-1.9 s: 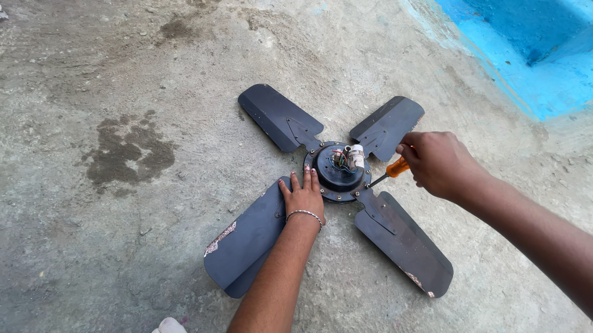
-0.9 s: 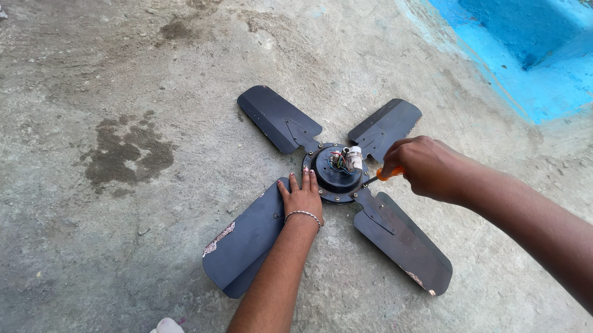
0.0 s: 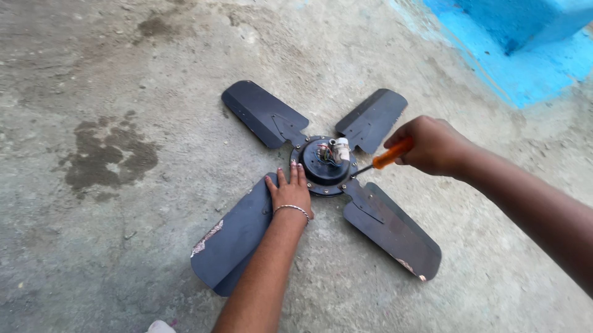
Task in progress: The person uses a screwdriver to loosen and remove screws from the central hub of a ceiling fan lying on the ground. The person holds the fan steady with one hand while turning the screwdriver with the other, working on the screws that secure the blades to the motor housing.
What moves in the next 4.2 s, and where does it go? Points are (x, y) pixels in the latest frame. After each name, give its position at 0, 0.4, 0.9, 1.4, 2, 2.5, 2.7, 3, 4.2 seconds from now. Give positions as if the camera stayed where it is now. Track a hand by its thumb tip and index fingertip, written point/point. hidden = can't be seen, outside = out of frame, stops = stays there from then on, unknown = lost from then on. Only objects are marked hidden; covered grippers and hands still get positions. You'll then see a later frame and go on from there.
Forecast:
right hand: (401, 161)/(391, 147) (378, 160)/(383, 165) (403, 167)/(396, 156) (385, 163)/(369, 154) (406, 168)/(383, 161) (383, 150)/(392, 162) (386, 157)/(381, 151) (397, 159)/(388, 151) (402, 171)/(388, 163)

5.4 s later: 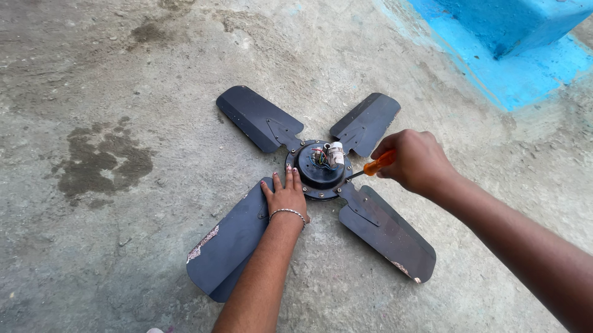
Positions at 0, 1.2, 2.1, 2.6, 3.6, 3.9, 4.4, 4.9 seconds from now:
orange-handled screwdriver: (372, 167) (389, 153) (326, 157) (309, 164) (315, 171) (316, 170) (319, 171) (315, 174)
small metal screw: (347, 180) (347, 180) (348, 186) (347, 184) (394, 195) (399, 205) (401, 208) (403, 210)
left hand: (307, 224)/(293, 169) (313, 194)/(300, 178) (349, 156)/(331, 147) (328, 165)/(313, 154) (335, 171)/(321, 158) (338, 167)/(325, 157) (341, 173)/(327, 159) (337, 177)/(324, 164)
right hand: (380, 174)/(378, 157) (407, 152)/(407, 136) (352, 191)/(356, 180) (348, 186)/(351, 183) (400, 197)/(398, 195) (401, 208)/(401, 204) (401, 210)/(405, 208) (402, 216)/(406, 212)

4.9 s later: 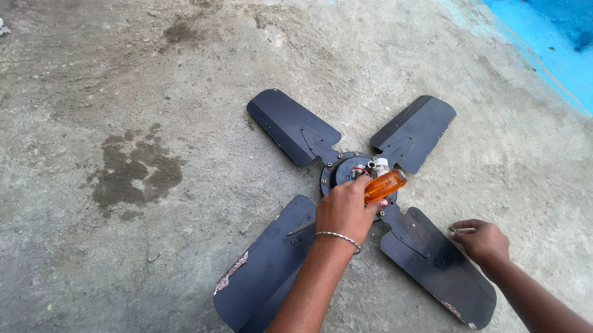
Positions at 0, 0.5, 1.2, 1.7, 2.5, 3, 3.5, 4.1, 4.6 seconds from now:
orange-handled screwdriver: (359, 197) (362, 201) (416, 223) (430, 212) (420, 217) (421, 215) (425, 213) (424, 211) hidden
left hand: (385, 203)/(370, 185) (387, 205)/(372, 185) (430, 244)/(416, 203) (340, 270)/(325, 204) (331, 274)/(327, 210) stops
right hand: (452, 236)/(456, 231) (455, 203)/(456, 203) (431, 210)/(432, 202) (448, 212)/(448, 196) (437, 221)/(433, 205) (436, 218)/(433, 202) (433, 212)/(451, 204) (451, 215)/(437, 203) (404, 229)/(426, 231)

